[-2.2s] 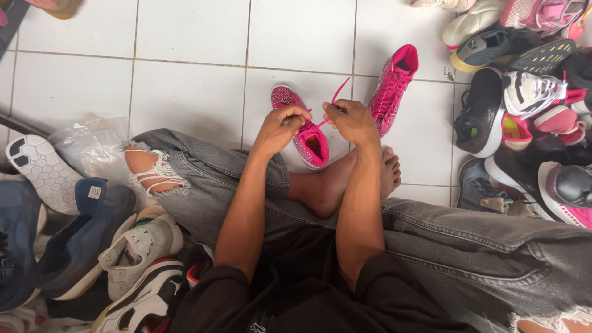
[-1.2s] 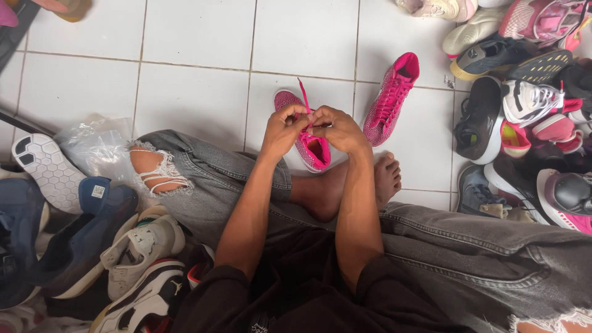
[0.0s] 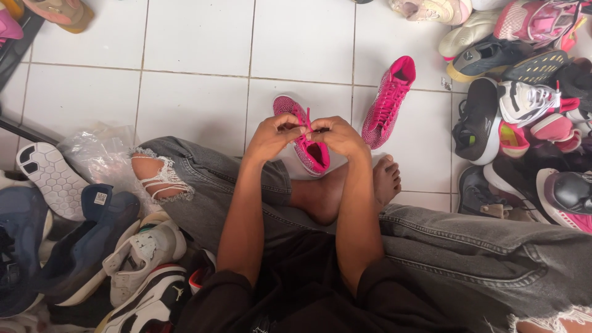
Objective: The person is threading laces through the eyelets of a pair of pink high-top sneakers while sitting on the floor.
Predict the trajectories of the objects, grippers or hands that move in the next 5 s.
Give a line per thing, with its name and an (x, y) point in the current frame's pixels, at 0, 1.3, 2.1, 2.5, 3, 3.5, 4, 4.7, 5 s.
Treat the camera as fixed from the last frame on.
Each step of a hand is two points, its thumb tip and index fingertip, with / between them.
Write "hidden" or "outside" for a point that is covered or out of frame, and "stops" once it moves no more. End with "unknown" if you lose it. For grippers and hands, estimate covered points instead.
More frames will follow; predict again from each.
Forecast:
right hand: (310, 138)/(305, 136) (307, 135)/(305, 128) (309, 134)/(310, 128) (311, 134)/(310, 128) (311, 136)/(309, 130) (305, 139)/(312, 139) (311, 146)/(319, 146) (310, 146)/(318, 147) (310, 134)/(318, 132)

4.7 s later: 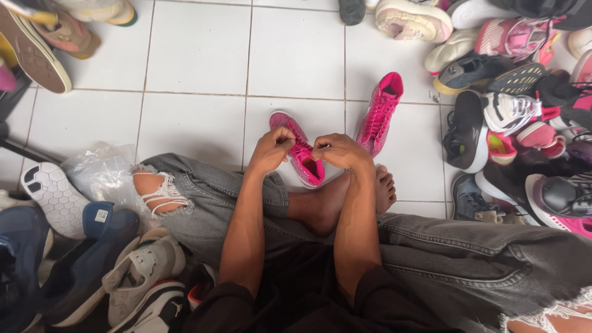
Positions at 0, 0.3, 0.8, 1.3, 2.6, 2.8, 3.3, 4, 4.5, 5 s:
left hand: (292, 141)/(294, 139) (293, 142)/(297, 141) (291, 140)/(294, 137) (299, 149)/(301, 147) (297, 156)/(298, 152) (293, 155)/(298, 153) (293, 154)/(296, 152) (308, 156)/(308, 143) (298, 143)/(297, 142) (292, 150)/(296, 150)
right hand: (307, 157)/(315, 158) (307, 145)/(314, 144) (311, 156)/(319, 153) (313, 153)/(312, 150) (305, 142)/(301, 147) (309, 148)/(303, 151) (307, 150)/(305, 150) (310, 142)/(310, 137) (303, 147)/(303, 141) (316, 152)/(314, 144)

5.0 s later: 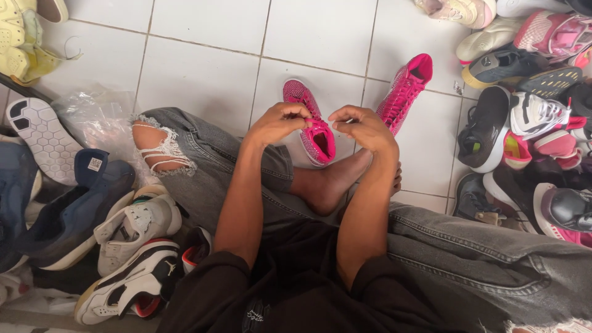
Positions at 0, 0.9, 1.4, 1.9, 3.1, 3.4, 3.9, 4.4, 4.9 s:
left hand: (308, 123)/(312, 123) (311, 108)/(315, 109) (311, 109)/(314, 108) (271, 105)/(279, 101) (317, 131)/(319, 124) (317, 132)/(319, 125) (315, 118)/(315, 114) (316, 118)/(322, 117) (310, 115)/(313, 111)
right hand: (333, 129)/(331, 119) (316, 125)/(312, 119) (311, 122)/(312, 121) (314, 120)/(316, 122) (318, 117)/(321, 123) (319, 118)/(321, 123) (320, 118)/(315, 118) (323, 119)/(319, 117) (322, 118)/(319, 115)

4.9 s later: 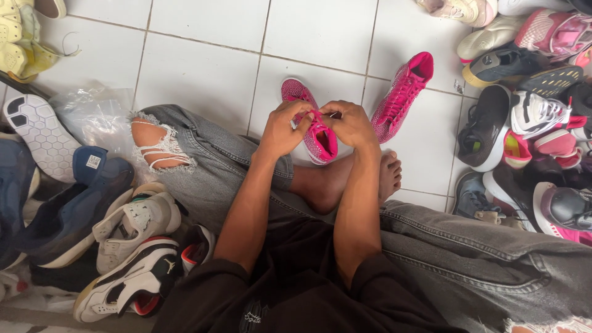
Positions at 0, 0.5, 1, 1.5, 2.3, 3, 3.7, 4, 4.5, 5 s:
left hand: (310, 115)/(313, 111) (312, 112)/(309, 105) (315, 114)/(317, 110) (314, 121)/(317, 113) (314, 119)/(318, 120) (314, 114)/(318, 115) (309, 116)/(314, 113) (307, 112)/(314, 108) (311, 111)/(311, 106) (309, 113)/(306, 101)
right hand: (322, 118)/(319, 115) (321, 119)/(319, 113) (321, 118)/(320, 112) (324, 119)/(319, 114) (324, 120)/(319, 114) (319, 123)/(322, 118) (323, 126)/(326, 123) (321, 128)/(326, 125) stops

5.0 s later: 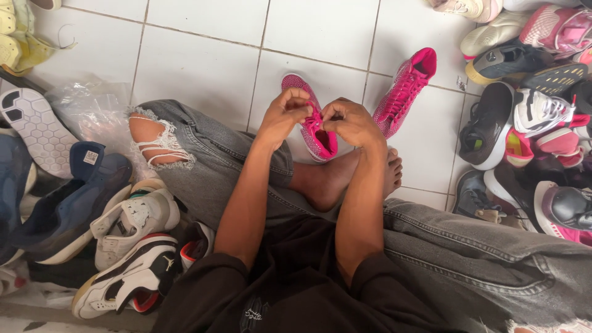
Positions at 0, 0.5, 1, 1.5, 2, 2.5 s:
left hand: (309, 110)/(306, 97) (306, 107)/(307, 96) (310, 114)/(313, 106) (308, 115)/(317, 108) (307, 110)/(313, 102) (307, 108)/(314, 101)
right hand: (322, 128)/(324, 125) (320, 128)/(323, 125) (325, 129)/(328, 124) (332, 117)/(336, 106) (335, 113)/(333, 106) (334, 117)/(329, 115)

